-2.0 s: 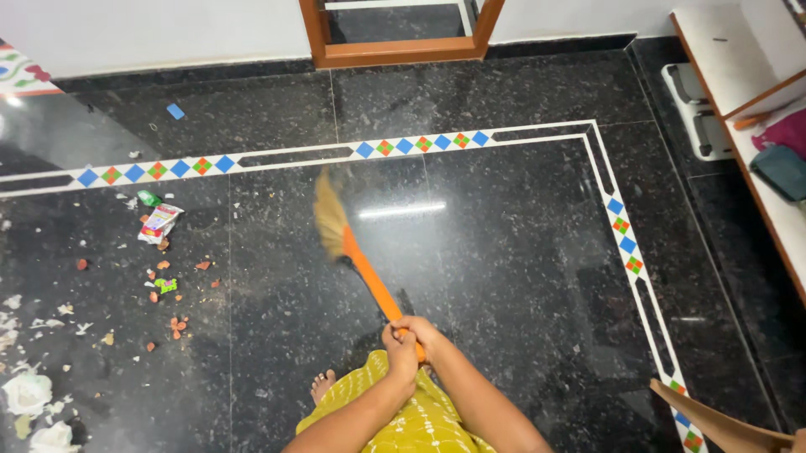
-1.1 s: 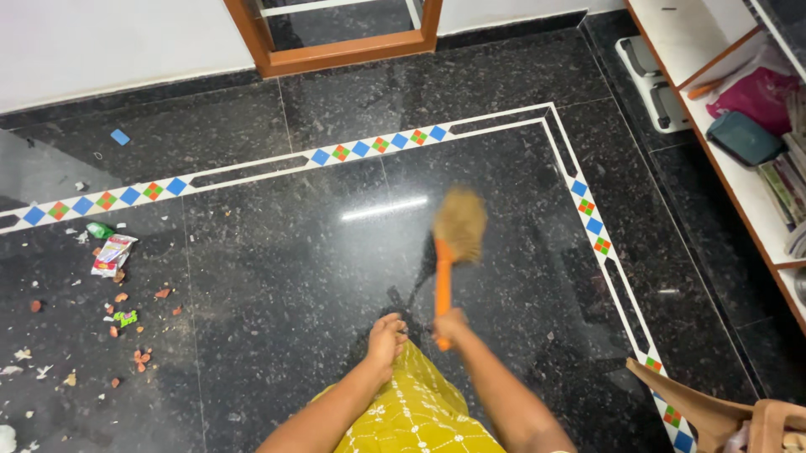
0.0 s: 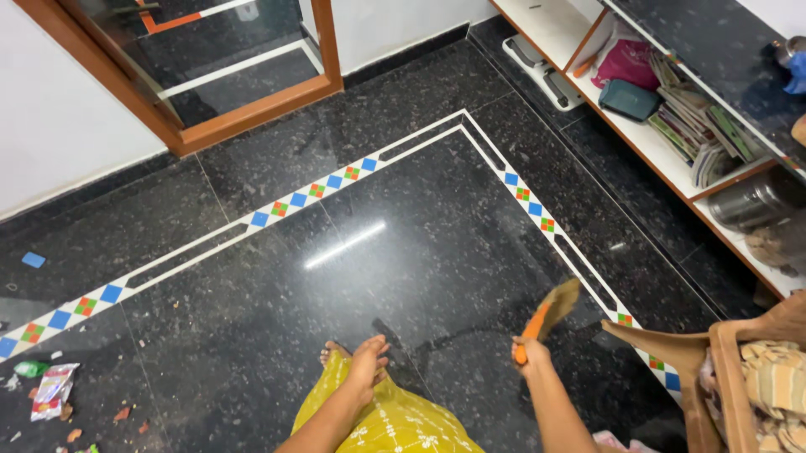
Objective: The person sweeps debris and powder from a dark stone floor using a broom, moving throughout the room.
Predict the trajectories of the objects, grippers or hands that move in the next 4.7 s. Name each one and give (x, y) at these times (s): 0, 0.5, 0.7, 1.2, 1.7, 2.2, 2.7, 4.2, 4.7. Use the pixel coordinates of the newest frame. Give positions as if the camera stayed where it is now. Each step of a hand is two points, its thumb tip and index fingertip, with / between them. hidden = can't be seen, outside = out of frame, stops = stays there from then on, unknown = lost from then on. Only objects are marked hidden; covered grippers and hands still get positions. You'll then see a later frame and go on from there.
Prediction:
grass broom with orange handle: (539, 318) (403, 237) (320, 251) (383, 217) (333, 240) (382, 149) (424, 159) (373, 133) (413, 90)
left hand: (380, 341)/(384, 336) (342, 327)/(347, 322) (343, 308)/(344, 305) (372, 279)/(369, 281) (366, 257)/(344, 266) (384, 219)/(381, 221) (384, 213)/(380, 218) (384, 166)/(383, 172) (394, 133)/(394, 140)
right hand: (507, 330)/(511, 332) (402, 296)/(405, 292) (357, 305)/(357, 302) (412, 281)/(411, 274) (380, 274)/(381, 270) (428, 204)/(424, 200) (429, 203)/(431, 203) (408, 172)/(408, 172) (452, 125)/(451, 124)

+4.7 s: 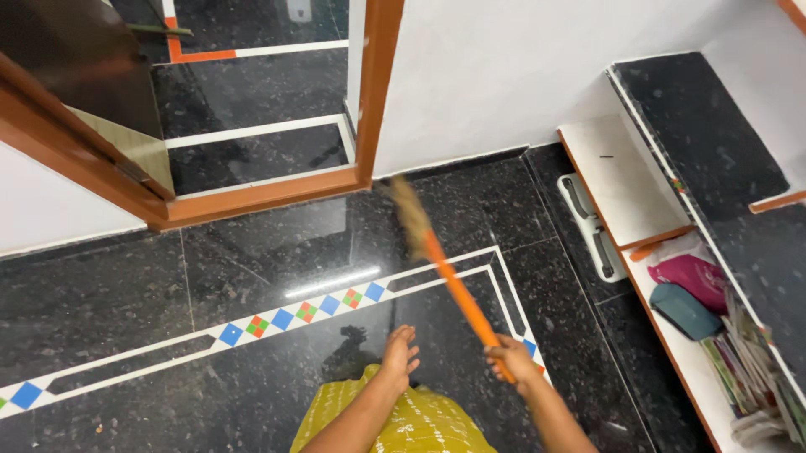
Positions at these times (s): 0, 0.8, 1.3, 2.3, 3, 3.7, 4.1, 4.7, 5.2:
grass broom with orange handle: (448, 274) (429, 238) (553, 199) (344, 229) (261, 244) (261, 297) (193, 256) (182, 255) (266, 202)
left hand: (410, 330)/(408, 326) (431, 265)/(430, 267) (424, 256)/(424, 257) (363, 285)/(361, 284) (338, 286)/(338, 290) (297, 304)/(298, 301) (289, 304)/(289, 303) (261, 280)/(263, 277) (231, 242)/(232, 242)
right hand: (486, 350)/(484, 338) (502, 290)/(492, 282) (558, 239)/(560, 240) (431, 261)/(420, 253) (345, 237)/(346, 240) (310, 284)/(312, 285) (296, 249)/(295, 250) (271, 242)/(273, 245) (254, 205)/(255, 205)

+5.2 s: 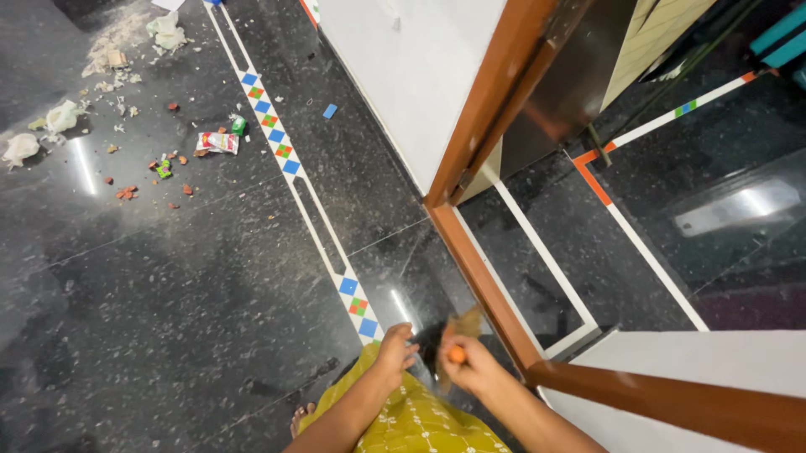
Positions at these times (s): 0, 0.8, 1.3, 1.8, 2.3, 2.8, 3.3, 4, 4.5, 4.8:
grass broom with orange handle: (456, 350) (464, 272) (438, 202) (436, 149) (425, 152) (446, 153) (433, 147) (406, 147) (435, 200) (420, 136)
left hand: (407, 328)/(408, 323) (437, 297)/(437, 297) (445, 265)/(445, 266) (437, 234)/(438, 236) (432, 202)/(433, 205) (426, 196)/(427, 198) (419, 208)/(421, 210) (415, 217)/(416, 219) (425, 216)/(426, 218) (421, 224)/(421, 225)
right hand: (449, 339)/(449, 339) (477, 323)/(483, 329) (483, 276)/(481, 278) (470, 215)/(468, 214) (444, 180)/(448, 184) (458, 176)/(461, 181) (463, 181)/(461, 184) (464, 175)/(459, 185) (475, 164)/(473, 173) (456, 163)/(458, 168)

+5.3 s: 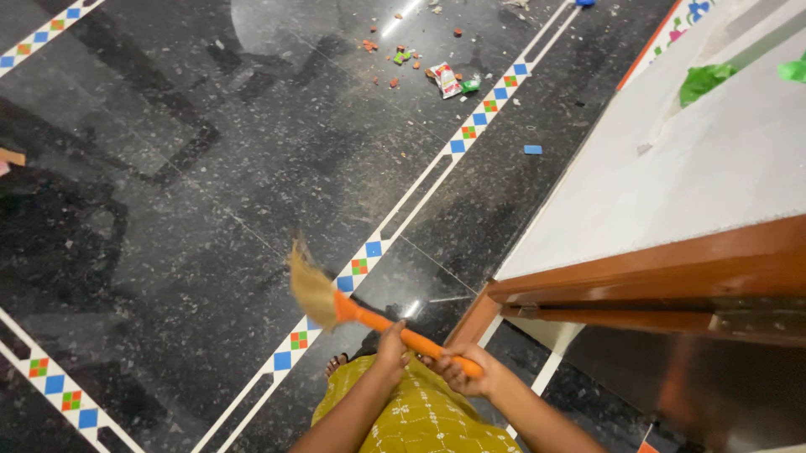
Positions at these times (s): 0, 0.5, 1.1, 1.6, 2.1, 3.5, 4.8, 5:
grass broom with orange handle: (369, 318) (455, 268) (321, 331) (376, 270) (280, 323) (250, 334) (190, 331) (211, 289)
left hand: (403, 322)/(406, 323) (388, 330)/(392, 329) (352, 342)/(359, 341) (320, 349)/(329, 346) (322, 345)/(327, 343) (304, 331)/(318, 334) (238, 331)/(246, 333) (236, 334)/(243, 332)
right hand: (445, 351)/(431, 359) (483, 323)/(481, 327) (406, 376)/(398, 380) (412, 316)/(407, 318) (353, 369)/(345, 374) (308, 328)/(306, 335) (242, 342)/(234, 350) (243, 340)/(238, 346)

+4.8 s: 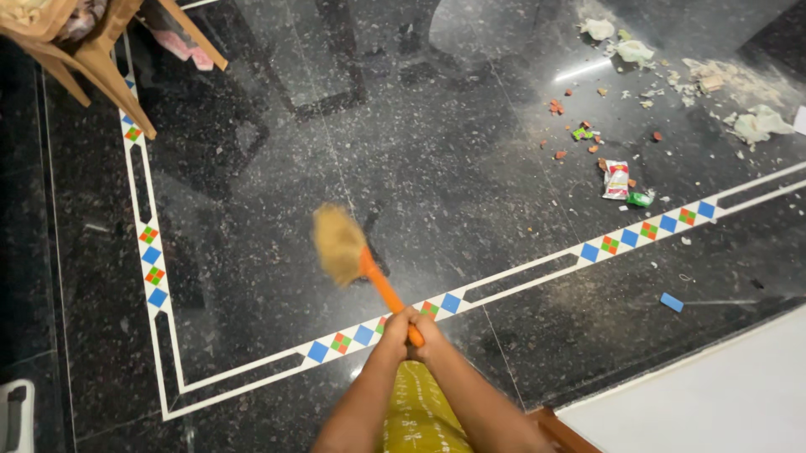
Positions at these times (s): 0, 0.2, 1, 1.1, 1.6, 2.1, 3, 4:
grass broom with orange handle: (374, 273) (410, 252) (379, 266) (416, 252) (433, 249) (530, 238) (581, 267) (524, 250)
left hand: (411, 304)/(415, 309) (409, 305)/(412, 306) (427, 313)/(416, 301) (448, 308)/(444, 302) (466, 318)/(451, 300) (518, 308)/(509, 289) (601, 351)/(583, 327) (559, 309)/(547, 300)
right hand: (403, 312)/(392, 313) (404, 310)/(393, 311) (416, 319)/(403, 321) (435, 312)/(422, 313) (458, 317)/(448, 324) (511, 315)/(502, 312) (590, 358)/(580, 361) (553, 313)/(547, 316)

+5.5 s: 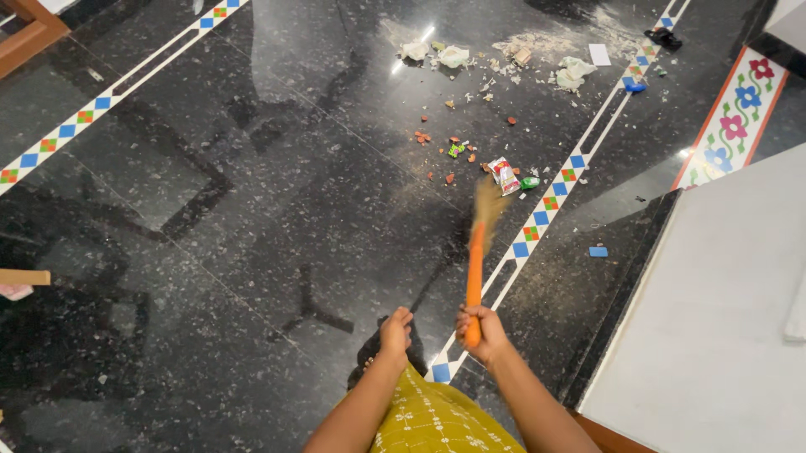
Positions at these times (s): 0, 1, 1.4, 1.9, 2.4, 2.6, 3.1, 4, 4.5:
grass broom with orange handle: (476, 260) (394, 249) (490, 226) (375, 248) (406, 226) (464, 217) (467, 241) (490, 314) (383, 273)
red and white snack wrapper: (504, 176) (504, 176) (504, 176) (504, 176) (504, 176) (504, 176) (552, 185) stops
left hand: (401, 308)/(408, 307) (366, 302)/(350, 308) (373, 295)/(363, 299) (386, 287)/(394, 289) (353, 306)/(356, 304) (358, 301)/(363, 300) (377, 291)/(382, 289) stops
right hand: (470, 309)/(466, 307) (447, 279)/(437, 284) (479, 272)/(473, 272) (424, 307)/(415, 308) (442, 256)/(434, 258) (472, 246)/(464, 247) (511, 304)/(496, 306) (537, 353)/(529, 359) (437, 329)/(433, 331)

